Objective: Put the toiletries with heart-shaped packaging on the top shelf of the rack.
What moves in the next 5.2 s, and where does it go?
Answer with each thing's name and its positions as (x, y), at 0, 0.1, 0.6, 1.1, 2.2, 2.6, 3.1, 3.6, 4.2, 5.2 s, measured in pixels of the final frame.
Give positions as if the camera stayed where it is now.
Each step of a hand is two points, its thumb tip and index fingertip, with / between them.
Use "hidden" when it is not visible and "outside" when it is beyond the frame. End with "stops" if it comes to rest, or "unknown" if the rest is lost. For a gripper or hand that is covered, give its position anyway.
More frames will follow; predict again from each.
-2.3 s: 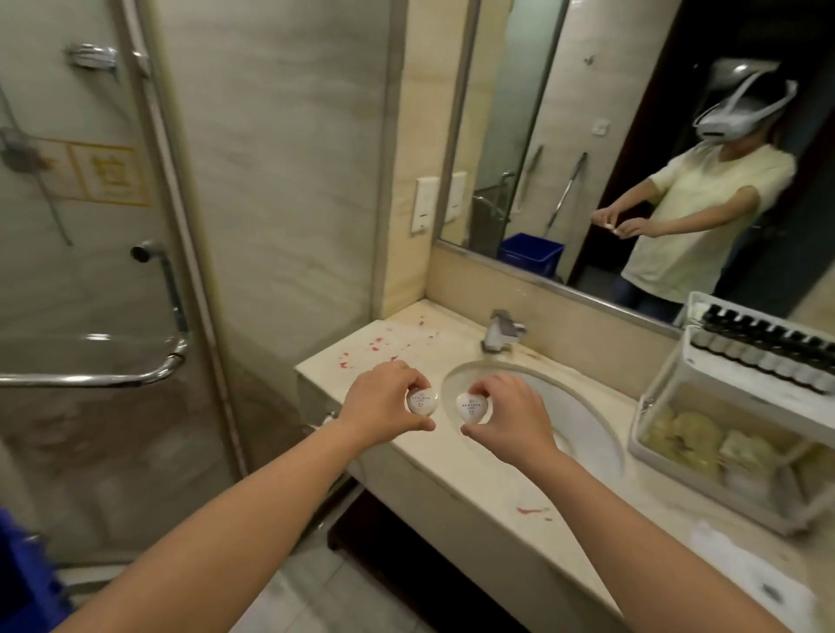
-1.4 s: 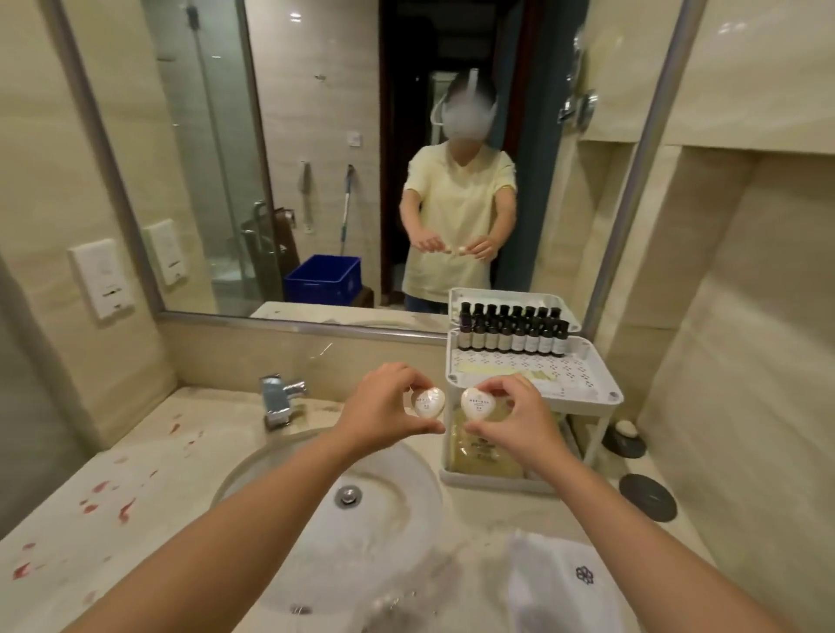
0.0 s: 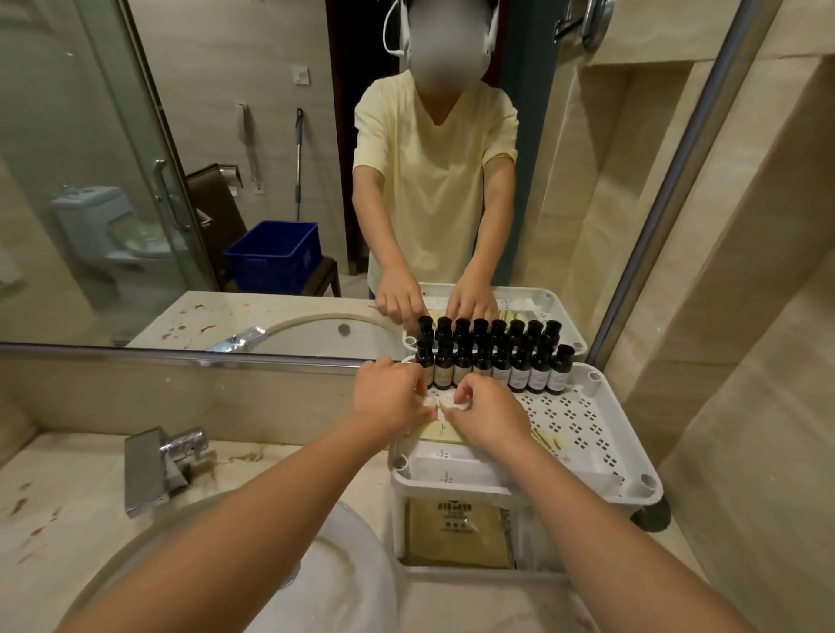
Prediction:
left hand: (442, 406)/(424, 389) (440, 404)/(423, 391) (418, 390)/(410, 364) (218, 493)/(191, 442) unknown
right hand: (443, 407)/(455, 400) (445, 406)/(453, 400) (438, 404)/(434, 377) (261, 472)/(254, 415) unknown

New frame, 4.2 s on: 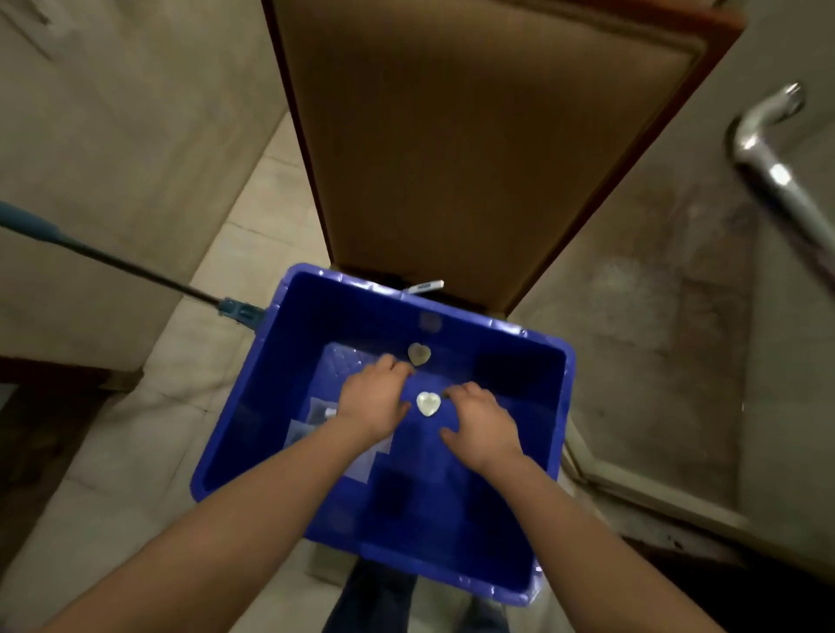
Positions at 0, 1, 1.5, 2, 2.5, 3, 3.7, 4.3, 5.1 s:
heart-shaped soap: (419, 354) (419, 362) (418, 380) (403, 397) (466, 408) (680, 543) hidden hidden hidden
heart-shaped soap: (428, 403) (426, 400) (440, 409) (442, 425) (529, 487) outside hidden hidden hidden
left hand: (408, 399)/(409, 365) (413, 369)/(417, 346) (417, 388)/(421, 365) (410, 403)/(404, 388) (463, 385)/(475, 418) (687, 507)/(695, 546) unknown
right hand: (444, 424)/(444, 391) (430, 412)/(430, 394) (442, 419)/(441, 398) (432, 434)/(439, 407) (500, 463)/(524, 463) outside unknown

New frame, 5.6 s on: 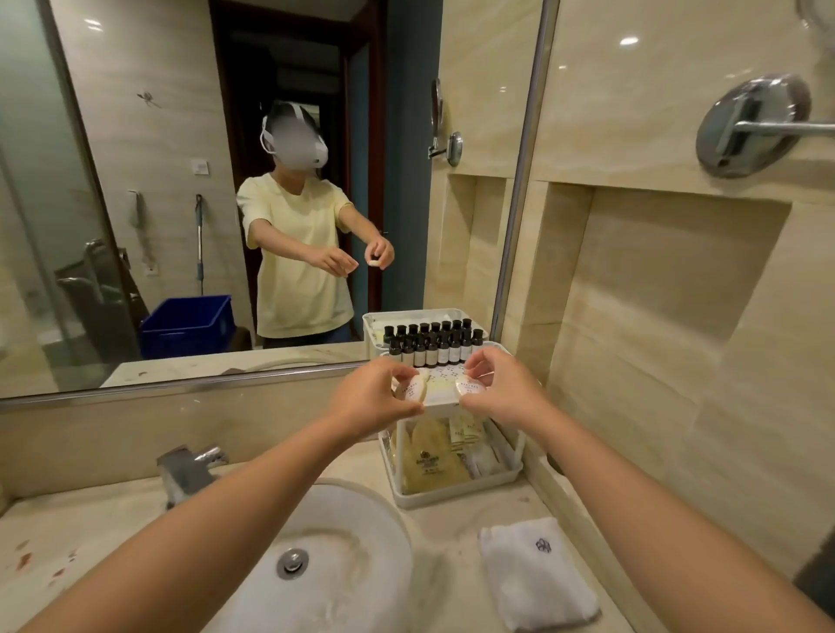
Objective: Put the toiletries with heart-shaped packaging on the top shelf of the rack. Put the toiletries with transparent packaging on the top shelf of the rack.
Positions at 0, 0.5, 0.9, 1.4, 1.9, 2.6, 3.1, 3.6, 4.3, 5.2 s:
heart-shaped soap: (416, 388) (449, 348) (449, 356) (447, 362) (436, 365) (436, 365) hidden hidden hidden hidden
heart-shaped soap: (468, 386) (484, 341) (472, 349) (467, 353) (463, 357) (456, 365) hidden hidden hidden hidden
left hand: (427, 408)/(419, 373) (456, 361)/(447, 340) (459, 363)/(447, 357) (448, 366)/(442, 361) (423, 361)/(413, 344) (162, 507)/(121, 481) unknown
right hand: (461, 398)/(462, 370) (470, 363)/(469, 340) (461, 372)/(458, 356) (457, 372)/(453, 359) (433, 358)/(425, 340) (188, 488)/(164, 449) outside unknown

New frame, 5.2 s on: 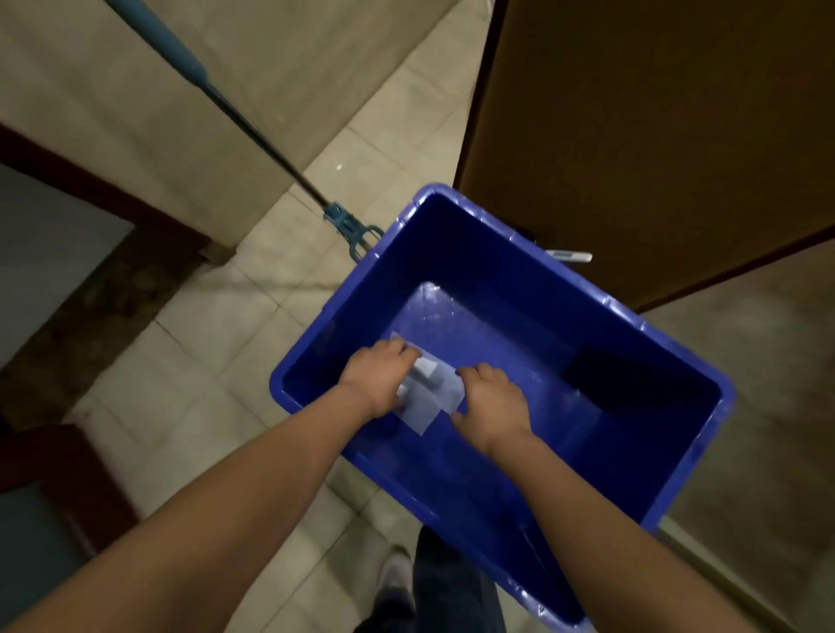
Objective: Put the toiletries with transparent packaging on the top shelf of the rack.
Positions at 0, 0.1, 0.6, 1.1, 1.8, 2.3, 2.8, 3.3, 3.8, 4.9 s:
transparent toiletry packets: (421, 388) (421, 388) (408, 392) (429, 389) (463, 370) (451, 418) outside hidden hidden hidden
left hand: (399, 390)/(417, 349) (403, 391)/(423, 348) (401, 390)/(416, 351) (416, 381)/(409, 375) (464, 356)/(455, 360) (440, 403)/(448, 386) outside/(613, 628) unknown
right hand: (455, 403)/(458, 374) (454, 401)/(460, 374) (448, 394)/(458, 360) (453, 400)/(463, 363) (466, 381)/(511, 338) (436, 474)/(492, 392) outside unknown

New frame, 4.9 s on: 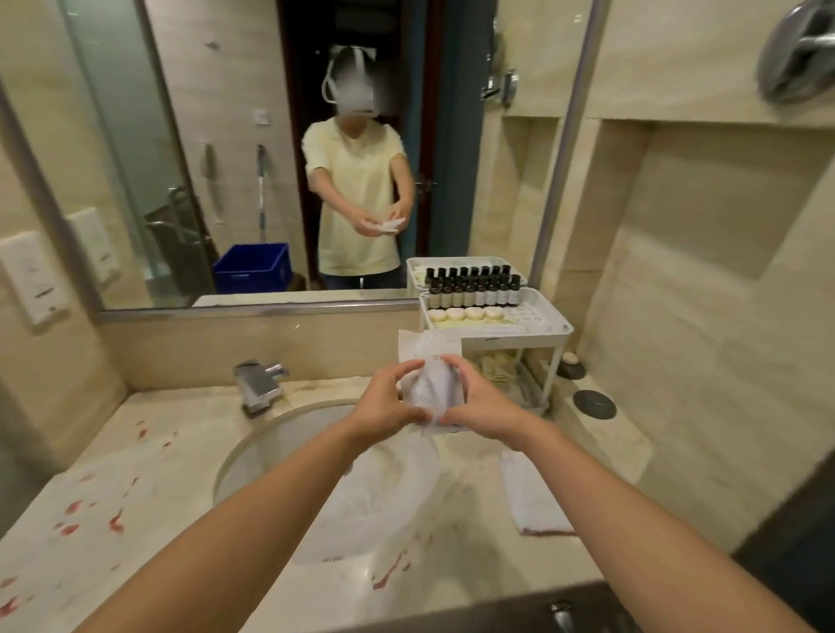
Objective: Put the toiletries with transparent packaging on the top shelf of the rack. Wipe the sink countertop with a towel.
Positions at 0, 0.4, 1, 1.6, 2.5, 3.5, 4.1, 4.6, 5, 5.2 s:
transparent toiletry packets: (432, 378) (485, 342) (522, 297) (527, 313) (528, 314) (534, 308) stops
white folded towel: (538, 493) (538, 493) (538, 493) (538, 493) (538, 493) (538, 493) (538, 493) (537, 488) (531, 460) (526, 453)
left hand: (431, 419)/(424, 362) (479, 375)/(474, 327) (524, 311)/(514, 287) (534, 315)/(519, 307) (533, 313)/(518, 306) (529, 445)/(518, 408) (538, 504)/(526, 460) (533, 484)/(528, 455) (528, 458)/(523, 431) (523, 448)/(519, 421)
right hand: (434, 419)/(440, 357) (475, 373)/(493, 318) (528, 317)/(531, 285) (537, 318)/(531, 302) (538, 309)/(535, 294) (549, 451)/(554, 414) (549, 503)/(550, 467) (541, 490)/(537, 458) (535, 464)/(531, 434) (530, 455)/(526, 426)

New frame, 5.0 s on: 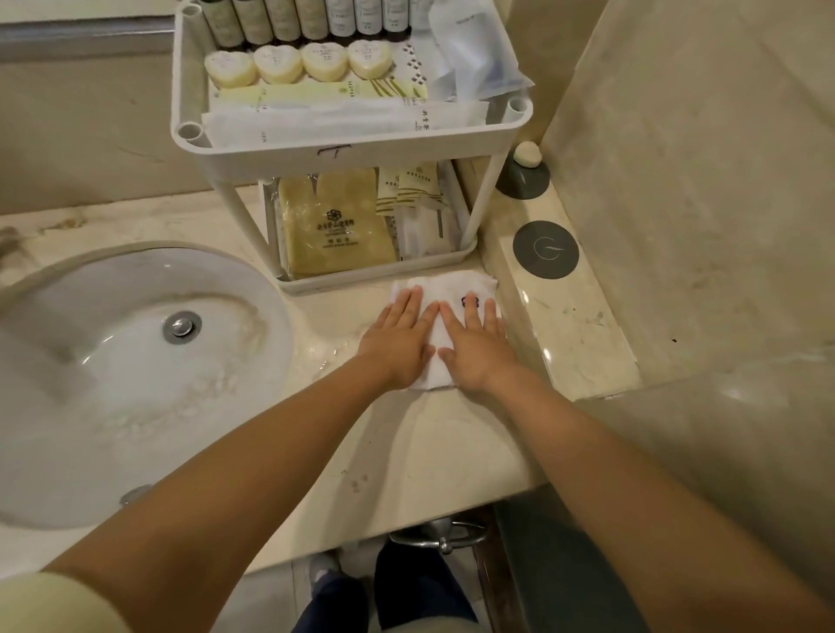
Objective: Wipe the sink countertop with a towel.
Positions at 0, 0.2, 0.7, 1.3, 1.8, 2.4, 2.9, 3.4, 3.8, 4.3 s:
white folded towel: (442, 328) (438, 318) (441, 317) (423, 356) (391, 423) (374, 448) (377, 395) (378, 332) (374, 323) (374, 351)
left hand: (431, 339)/(432, 293) (427, 322)/(428, 278) (427, 335)/(423, 287) (403, 402)/(399, 350) (351, 512)/(347, 447) (326, 543)/(319, 480) (335, 448)/(326, 396) (344, 360)/(334, 314) (345, 349)/(336, 303) (348, 400)/(335, 350)
right hand: (442, 344)/(445, 297) (437, 331)/(440, 282) (429, 341)/(435, 290) (407, 410)/(411, 355) (356, 521)/(362, 452) (337, 546)/(336, 484) (348, 461)/(342, 404) (356, 374)/(349, 324) (359, 362)/(349, 311) (360, 408)/(353, 356)

